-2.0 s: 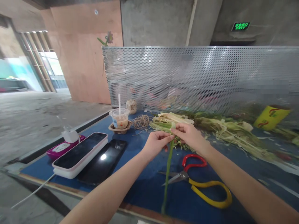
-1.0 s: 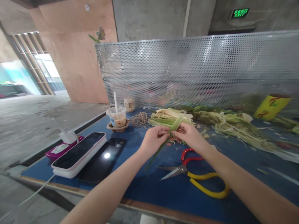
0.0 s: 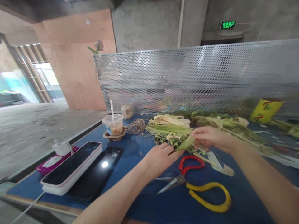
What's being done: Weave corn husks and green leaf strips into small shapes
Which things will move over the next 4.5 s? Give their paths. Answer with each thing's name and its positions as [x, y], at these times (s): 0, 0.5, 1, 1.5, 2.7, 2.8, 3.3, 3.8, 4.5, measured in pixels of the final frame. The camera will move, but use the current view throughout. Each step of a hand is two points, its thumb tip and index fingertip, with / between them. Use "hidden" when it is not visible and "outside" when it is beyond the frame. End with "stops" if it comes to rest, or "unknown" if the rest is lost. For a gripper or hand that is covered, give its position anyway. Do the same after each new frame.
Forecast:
narrow green leaf strip: [181, 147] [160, 157] [164, 158] [164, 159] [164, 159] [164, 159] [164, 159] [162, 151] [182, 172]
wide corn husk: hidden [174, 121] [177, 114] [184, 161] [187, 174] [185, 174] [208, 162] [195, 157] [197, 165]
left hand: [171, 159]/[180, 154] [166, 163]/[171, 164] [168, 160]/[172, 162] [157, 133]/[158, 137] [167, 143]/[167, 148] [168, 143]/[168, 147] [153, 133]/[152, 129] [161, 134]/[161, 139] [185, 151]/[179, 154]
right hand: [189, 134]/[189, 137] [184, 129]/[183, 127] [192, 119]/[192, 118] [189, 128]/[186, 132] [171, 143]/[175, 134] [171, 143]/[171, 138] [193, 130]/[193, 129] [189, 129]/[189, 130] [187, 131]/[188, 132]

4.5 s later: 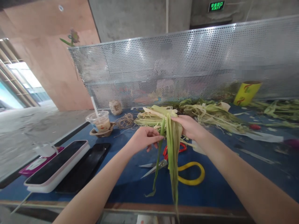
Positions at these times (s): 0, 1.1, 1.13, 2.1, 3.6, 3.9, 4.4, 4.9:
narrow green leaf strip: [158, 157] [130, 164] [130, 164] [130, 164] [130, 164] [130, 164] [130, 164] hidden
wide corn husk: [173, 149] [167, 160] [167, 160] [176, 159] [156, 112] stops
long pale-tipped husk piece: hidden hidden hidden hidden [149, 140] [161, 158] [166, 163] [163, 166]
left hand: [164, 138]/[159, 142] [158, 135]/[157, 139] [157, 136]/[158, 139] [157, 130]/[156, 133] [130, 114]/[127, 112] [144, 122]/[138, 116] [151, 127]/[148, 118] [154, 127]/[153, 129]
right hand: [169, 120]/[169, 121] [157, 131]/[159, 130] [157, 131]/[159, 130] [159, 127]/[159, 131] unknown

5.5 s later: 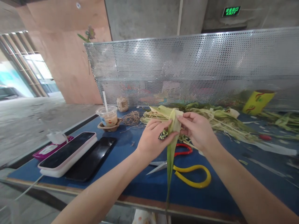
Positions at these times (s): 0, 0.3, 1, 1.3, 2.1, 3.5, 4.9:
long pale-tipped husk piece: [171, 152] [164, 151] [168, 154] [171, 161] [185, 164] [181, 167] [176, 159]
left hand: [174, 134]/[172, 124] [170, 131]/[169, 132] [166, 130]/[165, 116] [165, 125]/[166, 124] [171, 127]/[168, 134] [167, 129]/[166, 134] [165, 126]/[164, 127]
right hand: [176, 118]/[180, 119] [177, 116]/[181, 119] [171, 122]/[168, 120] [172, 126]/[170, 127] [170, 125]/[170, 133] [170, 125]/[172, 133] [170, 124]/[170, 128]

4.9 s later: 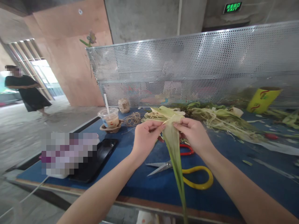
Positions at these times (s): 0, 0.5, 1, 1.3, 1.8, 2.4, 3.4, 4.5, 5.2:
long pale-tipped husk piece: [177, 160] [168, 134] [234, 106] [181, 150] [174, 165] [175, 168] [179, 166] [175, 165] [169, 159]
thin yellow-green husk strip: hidden hidden [120, 146] [139, 158] [143, 160] stops
left hand: [165, 127]/[164, 128] [157, 119]/[153, 122] [121, 112]/[122, 113] [151, 133]/[150, 135] [166, 126]/[165, 130] [165, 134]/[167, 136] [166, 133]/[167, 136] [168, 132]/[163, 131] [169, 132]/[164, 132]
right hand: [170, 125]/[171, 129] [184, 115]/[184, 117] [237, 103]/[245, 109] [182, 119]/[184, 123] [166, 133]/[168, 137] [169, 132]/[174, 140] [169, 132]/[176, 139] [168, 130]/[171, 137] [170, 123]/[173, 131]

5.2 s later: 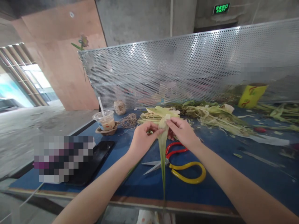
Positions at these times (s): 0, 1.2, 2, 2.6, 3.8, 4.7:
long pale-tipped husk piece: [163, 157] [188, 125] [163, 164] [161, 168] [174, 165] [162, 169]
right hand: [163, 123]/[166, 130] [193, 107]/[190, 108] [154, 133]/[161, 143] [156, 134]/[164, 140] [165, 130]/[169, 131] [158, 138]/[162, 137]

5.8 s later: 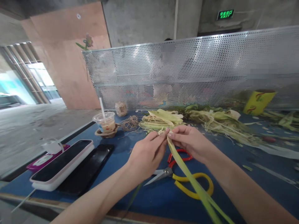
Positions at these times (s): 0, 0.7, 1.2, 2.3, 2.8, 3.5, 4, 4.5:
narrow green leaf strip: [129, 169] [129, 169] [129, 169] [129, 169] [130, 167] [145, 156] [147, 165] hidden
long pale-tipped husk piece: [192, 179] [177, 180] [179, 178] [162, 174] [161, 171] [157, 171] [164, 180] [167, 175]
thin yellow-green husk strip: [195, 182] [179, 184] [181, 181] [160, 181] [159, 178] [157, 181] [163, 186] [167, 182]
left hand: [163, 144]/[169, 133] [167, 140]/[168, 149] [172, 149]/[168, 152] [154, 136]/[150, 140] [153, 135]/[149, 139] [156, 138]/[153, 140] [169, 154]/[166, 157] [162, 141]/[157, 146]
right hand: [167, 136]/[172, 137] [166, 136]/[171, 136] [163, 141]/[170, 136] [157, 148]/[154, 151] [156, 148]/[154, 149] [173, 130]/[167, 127] [164, 128]/[169, 124] [184, 121]/[187, 125]

